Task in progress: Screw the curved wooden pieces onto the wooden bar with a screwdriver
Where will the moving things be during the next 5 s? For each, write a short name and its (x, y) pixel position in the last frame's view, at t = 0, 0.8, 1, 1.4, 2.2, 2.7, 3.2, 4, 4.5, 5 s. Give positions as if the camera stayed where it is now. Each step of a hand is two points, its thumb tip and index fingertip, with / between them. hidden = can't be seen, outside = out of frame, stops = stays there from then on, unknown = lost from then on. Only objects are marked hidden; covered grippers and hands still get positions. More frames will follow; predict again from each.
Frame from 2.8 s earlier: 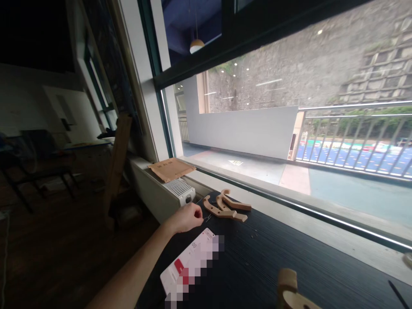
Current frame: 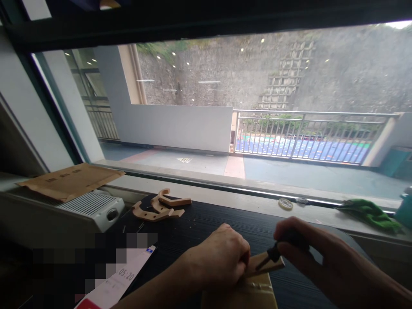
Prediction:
black-handled screwdriver: (278, 249) (254, 237) (254, 236) (250, 237) (249, 237) (252, 236) (252, 235) (252, 235) (253, 238) (254, 240)
curved wooden hook piece: (257, 265) (258, 264) (256, 266) (252, 264) (250, 258) (254, 272) (249, 268) stops
left hand: (243, 266)/(246, 276) (242, 265)/(243, 272) (242, 269)/(241, 273) (241, 279)/(241, 275) (239, 270)/(247, 265) (241, 261)/(252, 264) (235, 275)/(244, 278) (227, 289)/(242, 279) (229, 272)/(244, 277) (228, 272)/(248, 274)
right hand: (276, 248)/(278, 240) (257, 229)/(258, 238) (258, 233)/(258, 240) (254, 231)/(250, 236) (253, 231)/(251, 239) (251, 229)/(253, 236) (253, 230)/(254, 233) (253, 230)/(253, 232) (253, 235)/(252, 237) (255, 236)/(256, 236)

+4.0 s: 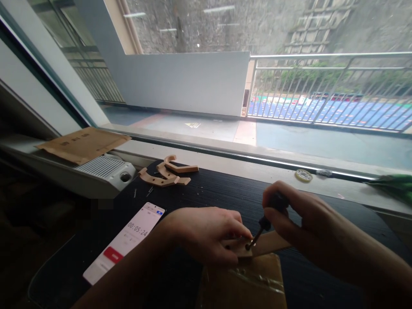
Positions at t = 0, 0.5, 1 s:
left hand: (233, 263)/(249, 254) (236, 248)/(252, 251) (235, 248)/(257, 250)
right hand: (269, 212)/(269, 215) (269, 218)/(268, 221) (272, 221)/(274, 221)

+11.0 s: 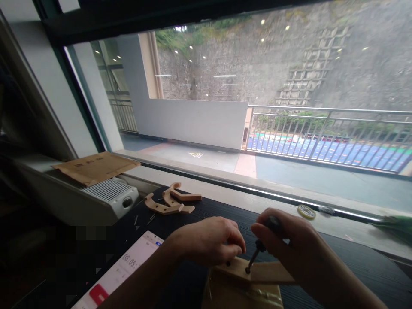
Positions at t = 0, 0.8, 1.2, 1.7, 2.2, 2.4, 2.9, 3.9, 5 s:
black-handled screwdriver: (263, 241) (259, 238) (260, 238) (259, 237) stops
left hand: (239, 255)/(246, 261) (250, 276)/(248, 272) (249, 275)/(248, 271) (250, 274)/(249, 272) stops
right hand: (255, 227)/(262, 243) (258, 231)/(251, 222) (257, 228)/(251, 219) (257, 227)/(249, 214) (259, 228)/(251, 216) (256, 227)/(258, 221) (256, 226)/(251, 213) (256, 227)/(258, 225) (254, 226)/(254, 219)

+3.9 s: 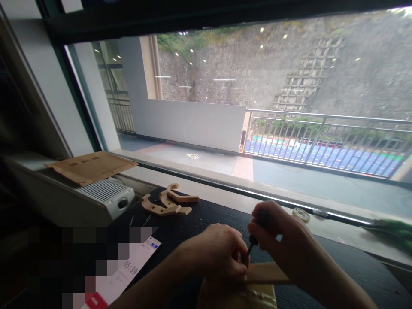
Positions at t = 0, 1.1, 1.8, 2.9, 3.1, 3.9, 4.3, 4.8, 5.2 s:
black-handled screwdriver: (255, 237) (252, 235) (250, 237) (257, 231) (254, 229) (257, 234) (255, 233) (256, 233) (259, 234)
right hand: (252, 228)/(254, 227) (250, 227)/(250, 221) (249, 230)/(245, 222) (256, 228)/(253, 224) (251, 227)/(250, 224) (254, 234)/(256, 235) (252, 235)/(247, 232) (255, 236)/(250, 232) (254, 232)/(253, 229)

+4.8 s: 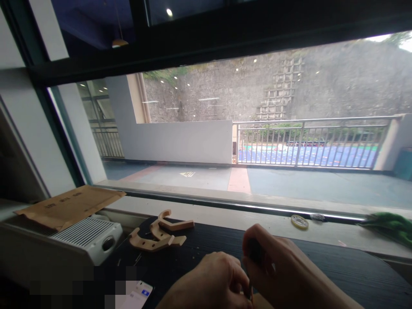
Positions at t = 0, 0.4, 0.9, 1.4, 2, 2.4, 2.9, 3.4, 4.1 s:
right hand: (253, 261)/(246, 258) (251, 256)/(250, 253) (251, 251)/(253, 251) (251, 250)/(255, 253) (253, 257)/(251, 254) (251, 251)/(253, 256) (248, 249)/(248, 250) (250, 256)/(246, 254) (245, 251)/(245, 249)

